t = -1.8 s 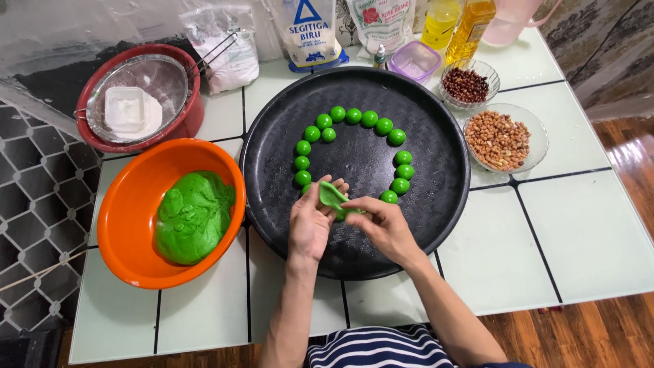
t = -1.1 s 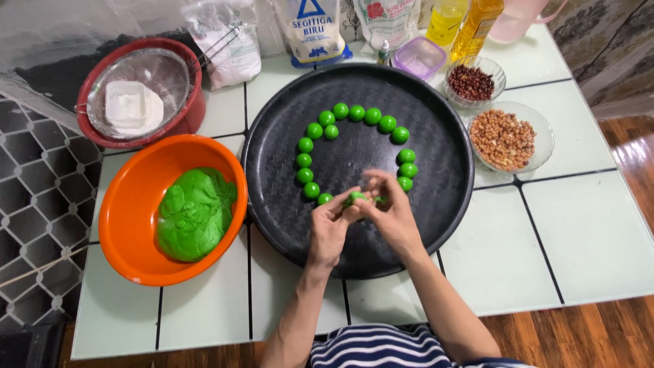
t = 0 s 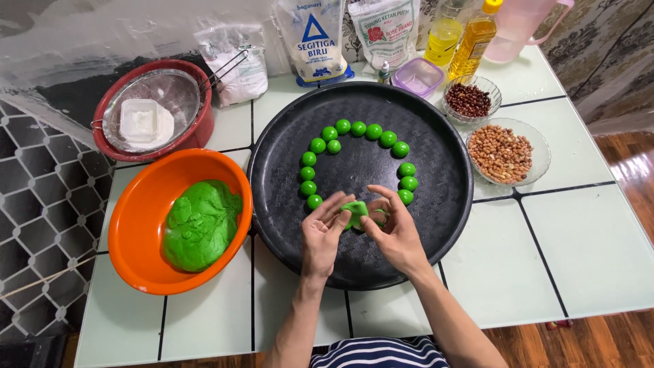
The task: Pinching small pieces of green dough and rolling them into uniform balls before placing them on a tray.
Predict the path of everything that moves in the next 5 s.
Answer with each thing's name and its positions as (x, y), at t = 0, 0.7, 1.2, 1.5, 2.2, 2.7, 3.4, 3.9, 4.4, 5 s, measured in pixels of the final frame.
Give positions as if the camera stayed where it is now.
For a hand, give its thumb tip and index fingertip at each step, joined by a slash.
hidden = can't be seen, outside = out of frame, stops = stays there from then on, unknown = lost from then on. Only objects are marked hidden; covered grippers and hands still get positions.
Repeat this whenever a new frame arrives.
small piece of green dough: (355, 212) (359, 214) (357, 204) (339, 214) (351, 220) (347, 212) (355, 216) (355, 208) (332, 210) (350, 216)
left hand: (351, 211)/(341, 191) (350, 212)/(348, 202) (347, 214)/(341, 193) (338, 214)/(332, 201) (347, 209)/(351, 199) (324, 198)/(345, 190) (353, 220)/(359, 200) (344, 211)/(345, 198) (329, 209)/(331, 197) (344, 209)/(349, 203)
right hand: (362, 220)/(370, 188) (367, 218)/(374, 195) (368, 205)/(374, 187) (359, 223)/(359, 200) (356, 228)/(361, 201) (358, 228)/(349, 220) (354, 217)/(361, 189) (366, 204)/(369, 182) (357, 227)/(364, 186) (353, 231)/(361, 206)

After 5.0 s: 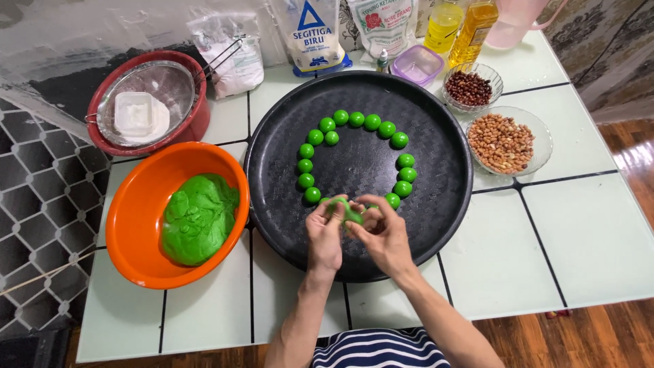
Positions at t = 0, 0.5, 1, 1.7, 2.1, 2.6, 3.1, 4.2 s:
small piece of green dough: (346, 212) (360, 208) (320, 217) (320, 213) (320, 220) (318, 232) (317, 247) hidden
left hand: (340, 205)/(345, 198) (354, 214)/(359, 196) (298, 201)/(325, 214) (309, 200)/(316, 190) (324, 216)/(321, 182) (266, 235)/(299, 169) (291, 241)/(309, 173) (324, 197)/(321, 141)
right hand: (350, 226)/(357, 202) (359, 215)/(361, 194) (360, 211)/(353, 202) (359, 215)/(350, 205) (347, 200)/(343, 164) (316, 217)/(332, 160) (323, 230)/(322, 164) (369, 205)/(358, 147)

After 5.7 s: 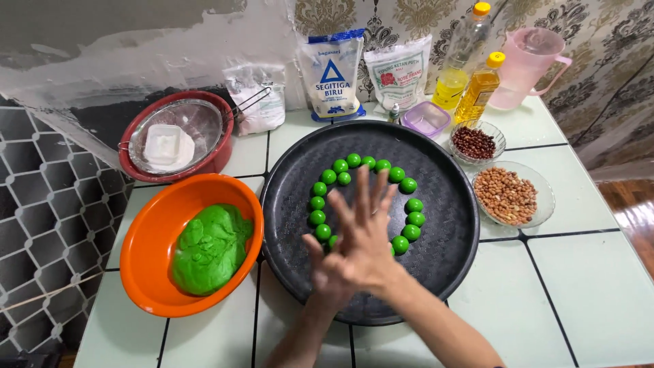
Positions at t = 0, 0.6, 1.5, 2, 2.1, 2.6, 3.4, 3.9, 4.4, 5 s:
left hand: (284, 229)/(335, 188) (293, 224)/(334, 181) (307, 216)/(354, 191) (302, 224)/(347, 195) (302, 223)/(345, 195) (289, 231)/(342, 193) (296, 230)/(341, 197) (304, 218)/(349, 197) (307, 221)/(351, 200) (294, 224)/(335, 195)
right hand: (324, 266)/(327, 200) (311, 304)/(307, 241) (355, 212)/(370, 178) (349, 205)/(361, 174) (352, 207)/(360, 177) (351, 209)/(357, 171) (323, 257)/(335, 191) (366, 224)/(356, 180) (338, 221)/(352, 183) (344, 202)/(355, 165)

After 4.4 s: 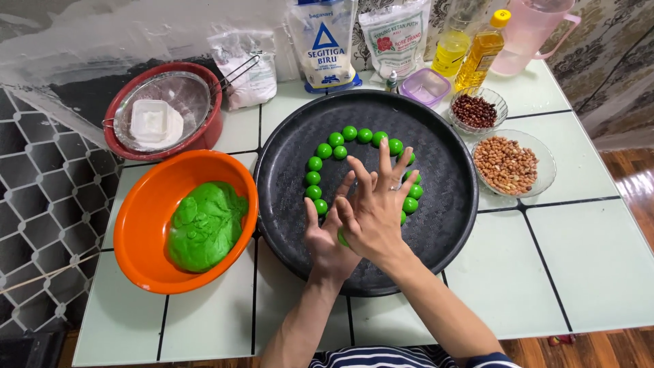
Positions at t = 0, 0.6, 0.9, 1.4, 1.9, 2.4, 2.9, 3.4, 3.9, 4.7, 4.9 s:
small piece of green dough: (343, 237) (337, 235) (339, 239) (329, 226) (340, 214) (339, 239) (340, 225) (344, 232) (341, 232) (305, 236) (311, 234)
left hand: (303, 197)/(349, 174) (290, 200)/(332, 169) (297, 198)/(342, 168) (279, 198)/(322, 161) (289, 194)/(335, 169) (291, 203)/(347, 175) (291, 191)/(338, 152) (297, 190)/(347, 162) (294, 191)/(339, 158) (258, 204)/(296, 175) (267, 201)/(305, 176)
right hand: (335, 196)/(349, 155) (341, 176)/(352, 137) (332, 184)/(349, 142) (336, 211)/(335, 187) (342, 219)/(342, 205) (346, 193)/(357, 162) (336, 175)/(358, 133) (332, 177)/(348, 138) (336, 176)/(352, 135) (496, 173)/(500, 162) (497, 175)/(495, 172)

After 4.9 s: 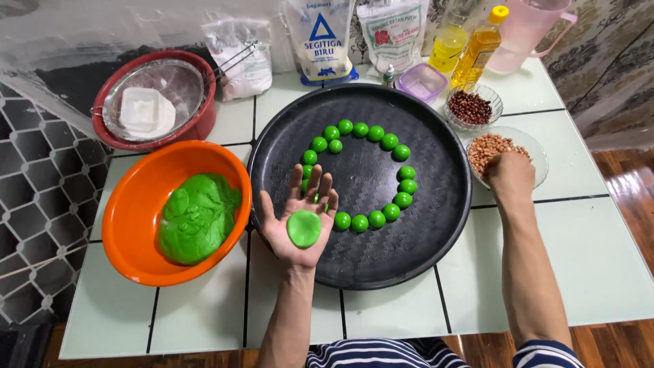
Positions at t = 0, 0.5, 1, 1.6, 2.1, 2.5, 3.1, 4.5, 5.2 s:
small piece of green dough: (304, 228) (301, 231) (309, 227) (334, 232) (330, 231) stops
left hand: (259, 194)/(298, 169) (261, 194)/(297, 171) (277, 190)/(306, 174) (308, 194)/(337, 179) (303, 192)/(333, 178) (303, 192)/(332, 178) (303, 192)/(331, 177) (297, 190)/(327, 174) (295, 200)/(336, 165)
right hand: (489, 173)/(488, 170) (514, 163)/(504, 155) (506, 164)/(497, 150) (346, 231)/(329, 235) (343, 231)/(324, 232) (347, 228)/(320, 230) (340, 219)/(328, 224) (332, 240)/(330, 230) (336, 229)/(334, 203)

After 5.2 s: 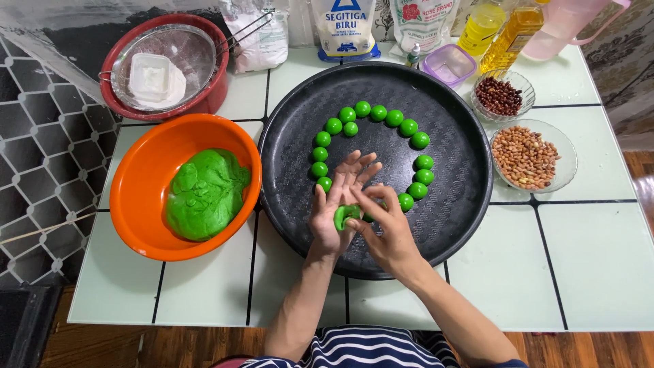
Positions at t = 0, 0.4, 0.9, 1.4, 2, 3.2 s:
left hand: (311, 186)/(355, 152) (311, 170)/(344, 156) (310, 165)/(341, 154) (314, 165)/(343, 154) (303, 170)/(349, 151) (306, 168)/(344, 156)
right hand: (351, 219)/(352, 192) (354, 212)/(350, 207) (344, 220)/(338, 202) (357, 224)/(339, 210) (350, 230)/(346, 221) (348, 216)/(355, 186)

